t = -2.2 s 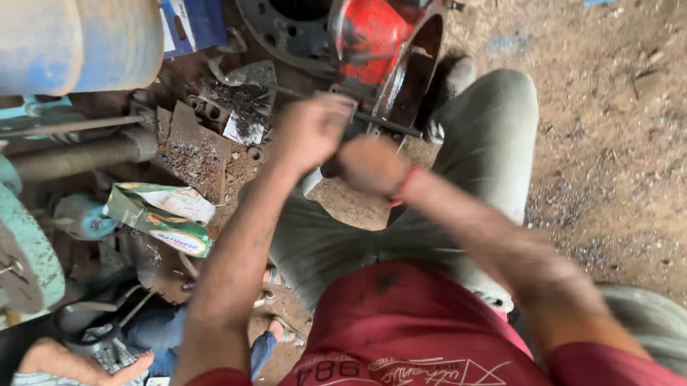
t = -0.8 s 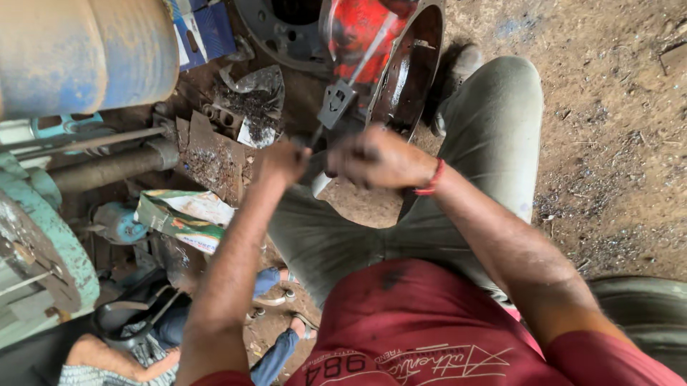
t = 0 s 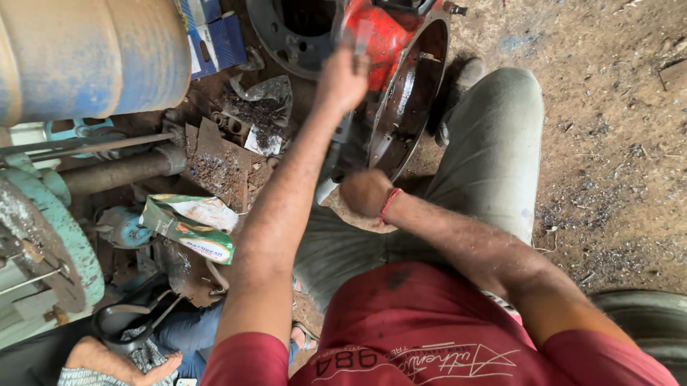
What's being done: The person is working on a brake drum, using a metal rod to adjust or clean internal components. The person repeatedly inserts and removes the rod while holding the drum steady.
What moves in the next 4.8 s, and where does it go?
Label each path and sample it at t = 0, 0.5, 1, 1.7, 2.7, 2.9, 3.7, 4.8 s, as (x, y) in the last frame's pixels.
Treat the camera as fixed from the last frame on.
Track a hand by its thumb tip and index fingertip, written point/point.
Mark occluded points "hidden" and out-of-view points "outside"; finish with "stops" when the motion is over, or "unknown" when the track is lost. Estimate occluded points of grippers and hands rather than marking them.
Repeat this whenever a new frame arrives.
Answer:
metal T-handle tap wrench: (345, 120) (348, 108) (343, 111) (344, 106) (344, 89) (343, 116) stops
left hand: (363, 64)/(357, 61) (313, 110)/(295, 119) (366, 149)/(353, 154) (338, 128)/(356, 114) (314, 75)/(309, 58) (374, 65)/(375, 41) (355, 159)/(353, 154) (327, 97)/(317, 103)
right hand: (361, 201)/(368, 201) (351, 137)/(352, 130) (363, 147)/(370, 149) (458, 10)/(441, 32) (443, 24)/(436, 44) (457, 20)/(443, 40) (469, 15)/(454, 38) (459, 19)/(446, 38)

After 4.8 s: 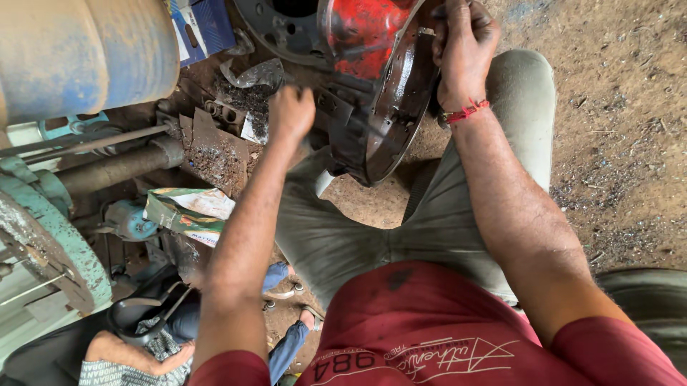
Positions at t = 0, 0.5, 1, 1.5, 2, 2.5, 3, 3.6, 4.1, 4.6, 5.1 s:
metal T-handle tap wrench: (334, 106) (338, 115) (335, 111) (339, 114) (343, 114) (347, 110) (336, 108) (338, 120) (334, 103) (333, 106) (330, 109)
left hand: (316, 87)/(307, 93) (350, 180)/(355, 176) (295, 97)/(286, 83) (393, 157)/(393, 135) (303, 110)/(300, 118) (370, 121)/(383, 103) (355, 202)/(359, 186) (319, 53)/(323, 37) (324, 160)/(324, 154) (324, 164)/(333, 149) (334, 147)/(349, 132)
right hand: outside/(441, 18) outside/(471, 11) outside/(462, 17) outside/(463, 19) outside/(447, 21) (458, 4)/(444, 24) (460, 1)/(448, 21) outside/(467, 16) outside/(465, 11) outside/(467, 18) outside/(462, 13)

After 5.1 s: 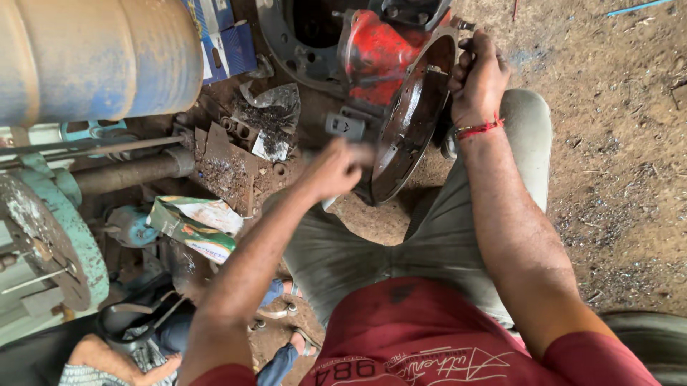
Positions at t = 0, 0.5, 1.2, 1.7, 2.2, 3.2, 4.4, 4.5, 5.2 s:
red and black drum-shaped metal housing: (395, 99) (396, 99) (393, 103) (393, 103) (391, 104) (382, 104) (388, 98) stops
left hand: (347, 161)/(362, 148) (347, 149)/(365, 135) (345, 134)/(368, 114) (332, 141)/(337, 132) (339, 159)/(351, 144) (322, 144)/(327, 132) (346, 140)/(367, 119) (329, 129)/(347, 102) (325, 169)/(336, 163)
right hand: (483, 35)/(472, 49) (480, 37)/(469, 52) (474, 40)/(462, 54) (477, 40)/(466, 54) (474, 41)/(464, 55) (469, 44)/(457, 57) (467, 32)/(455, 47) stops

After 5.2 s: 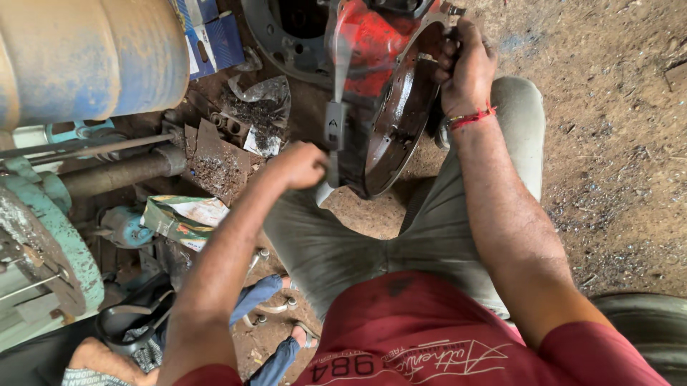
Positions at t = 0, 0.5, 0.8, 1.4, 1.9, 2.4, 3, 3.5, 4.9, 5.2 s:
metal T-handle tap wrench: (335, 125) (341, 119) (322, 118) (340, 112) (343, 116) (344, 115) (347, 110) (345, 117) (290, 178) (281, 172)
red and black drum-shaped metal housing: (383, 91) (392, 79) (372, 86) (391, 85) (390, 88) (395, 87) (393, 91) (391, 92) (359, 89) (361, 95)
left hand: (319, 161)/(330, 155) (330, 141)/(324, 135) (324, 127)/(339, 102) (326, 111)/(344, 95) (334, 117)/(357, 97) (329, 123)/(359, 93) (342, 123)/(350, 116) (334, 131)/(346, 127) (290, 181)/(309, 185) (282, 175)/(301, 182)
right hand: (467, 19)/(457, 35) (479, 18)/(470, 35) (452, 26)/(445, 39) (470, 16)/(457, 32) (468, 21)/(454, 36) (474, 16)/(460, 32) (465, 19)/(453, 35) (464, 24)/(453, 39) (351, 166)/(345, 135) (358, 158)/(351, 131)

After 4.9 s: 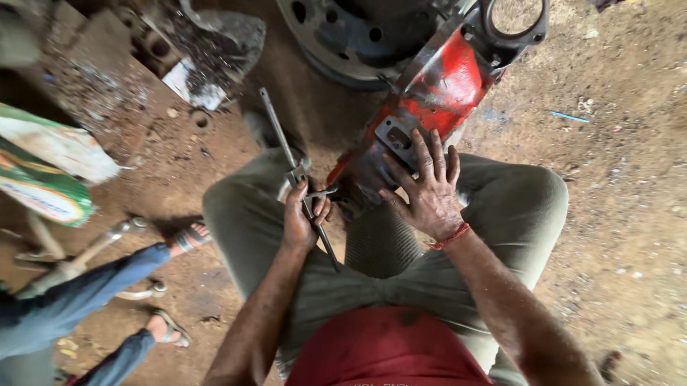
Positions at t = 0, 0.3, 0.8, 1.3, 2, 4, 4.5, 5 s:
metal T-handle tap wrench: (299, 180) (292, 172) (299, 173) (312, 180) (327, 178) (279, 106) (274, 97) (404, 69)
red and black drum-shaped metal housing: (421, 116) (415, 120) (407, 121) (418, 131) (438, 98) (460, 150) stops
left hand: (300, 184)/(318, 193) (294, 177)/(313, 189) (300, 176)/(316, 187) (321, 188)/(325, 194) (345, 190)/(337, 178) (288, 109)/(293, 119) (288, 108)/(289, 107) (428, 86)/(420, 71)
right hand: (382, 192)/(387, 158) (390, 183)/(390, 153) (413, 166)/(433, 130) (466, 145)/(465, 138) (379, 197)/(384, 172) unknown

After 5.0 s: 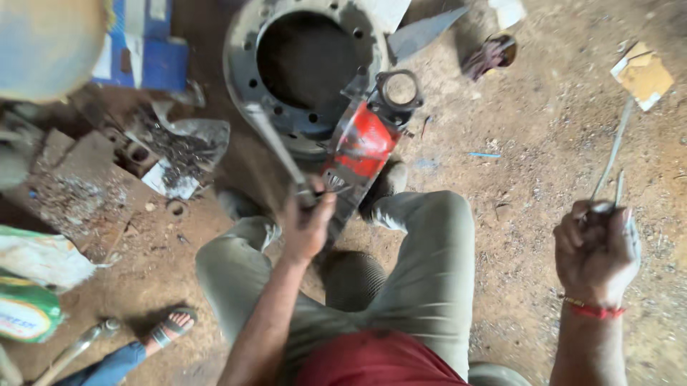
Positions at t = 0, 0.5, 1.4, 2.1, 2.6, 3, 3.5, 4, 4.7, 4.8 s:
metal T-handle tap wrench: (306, 195) (447, 230) (441, 229) (449, 235) (453, 238) (451, 235) (450, 237) (462, 266) (463, 271) (463, 279)
thin bent metal rod: (612, 163) outside (501, 274) (503, 272) (554, 266) (509, 276) (531, 278) (514, 289) (504, 287) (567, 287)
left hand: (329, 200)/(318, 193) (473, 241)/(464, 228) (465, 236)/(455, 225) (472, 239)/(460, 234) (474, 243)/(463, 237) (473, 239)/(462, 234) (471, 243)/(461, 236) (462, 253)/(476, 248) (460, 255)/(472, 255) (468, 263)/(474, 262)
right hand: (628, 213)/(598, 217) outside/(656, 358) (516, 330)/(519, 297) (528, 331)/(523, 291) (558, 296)/(567, 267) (526, 327)/(527, 294) (532, 305)/(534, 279) (535, 348)/(541, 313) (542, 333)/(540, 300) (566, 317)/(566, 287)

